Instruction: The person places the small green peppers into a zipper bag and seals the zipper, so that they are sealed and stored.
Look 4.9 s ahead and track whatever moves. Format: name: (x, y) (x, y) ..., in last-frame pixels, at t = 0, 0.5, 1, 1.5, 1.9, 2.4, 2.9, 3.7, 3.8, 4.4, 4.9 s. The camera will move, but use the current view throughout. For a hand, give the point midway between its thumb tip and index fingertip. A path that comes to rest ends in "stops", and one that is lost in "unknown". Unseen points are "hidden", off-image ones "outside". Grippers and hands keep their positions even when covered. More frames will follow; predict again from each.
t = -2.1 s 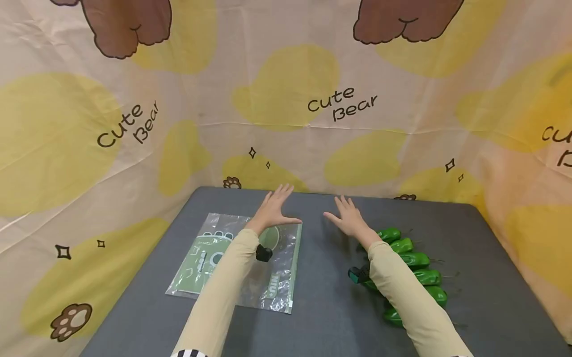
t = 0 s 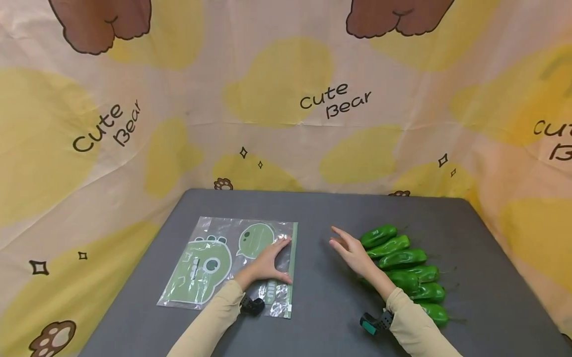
right hand: (328, 235) (324, 240) (315, 251) (297, 269) (296, 270) (292, 266) (284, 268) stops

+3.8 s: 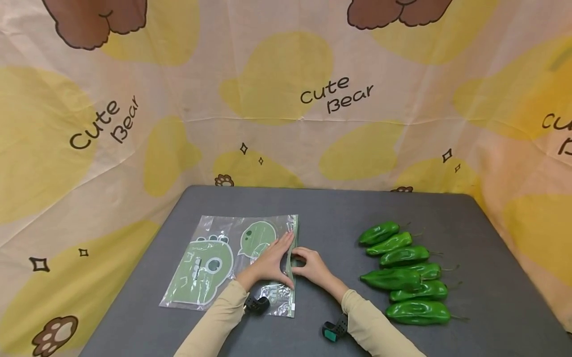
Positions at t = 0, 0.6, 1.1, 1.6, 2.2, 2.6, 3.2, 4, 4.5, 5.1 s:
left hand: (290, 261) (293, 264) (292, 264) (293, 262) (291, 260) (288, 258) (284, 253) (275, 247) (288, 256) (294, 260)

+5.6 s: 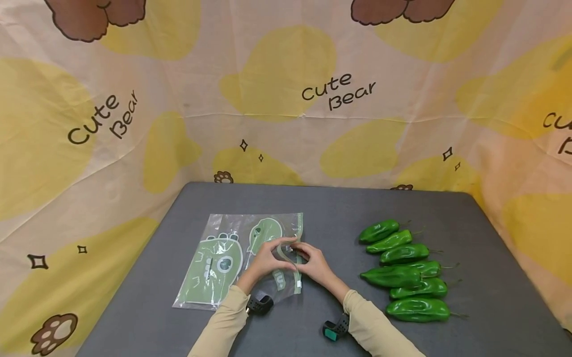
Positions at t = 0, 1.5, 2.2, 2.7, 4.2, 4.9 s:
left hand: (292, 255) (282, 244) (278, 242) (277, 242) (267, 241) (264, 239)
right hand: (286, 255) (294, 249) (299, 248) (298, 248) (302, 249) (308, 250)

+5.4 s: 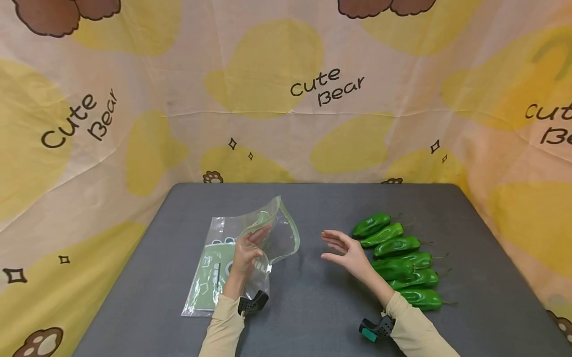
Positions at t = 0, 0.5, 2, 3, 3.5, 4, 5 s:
small green pepper: (391, 269) (391, 269) (391, 269) (391, 269) (360, 266) stops
right hand: (320, 244) (362, 238) (411, 254) (391, 265) (386, 269) (378, 273) (380, 267)

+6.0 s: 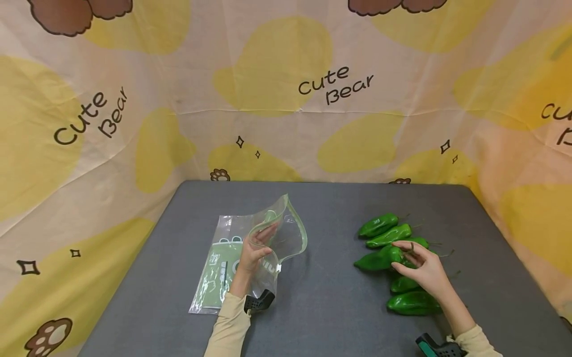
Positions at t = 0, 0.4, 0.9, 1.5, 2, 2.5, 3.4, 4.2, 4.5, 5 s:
small green pepper: (380, 259) (380, 262) (379, 254) (372, 249) (366, 239) (354, 235) (333, 225) (300, 231) (295, 233) (291, 239)
right hand: (390, 255) (387, 254) (383, 247) (378, 244) (373, 234) (361, 226) (338, 218) (304, 224) (298, 224) (292, 231)

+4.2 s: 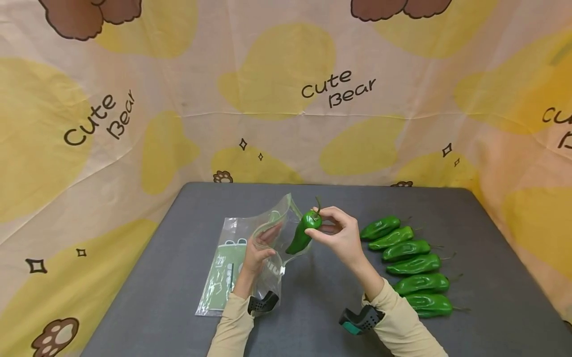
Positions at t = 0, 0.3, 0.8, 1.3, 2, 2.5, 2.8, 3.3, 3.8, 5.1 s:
small green pepper: (304, 232) (299, 234) (294, 240) (290, 242) (284, 246) (282, 250) (288, 252) stops
right hand: (307, 225) (301, 225) (296, 232) (289, 234) (283, 241) (282, 241) (283, 240) (293, 233) (328, 236) (393, 247)

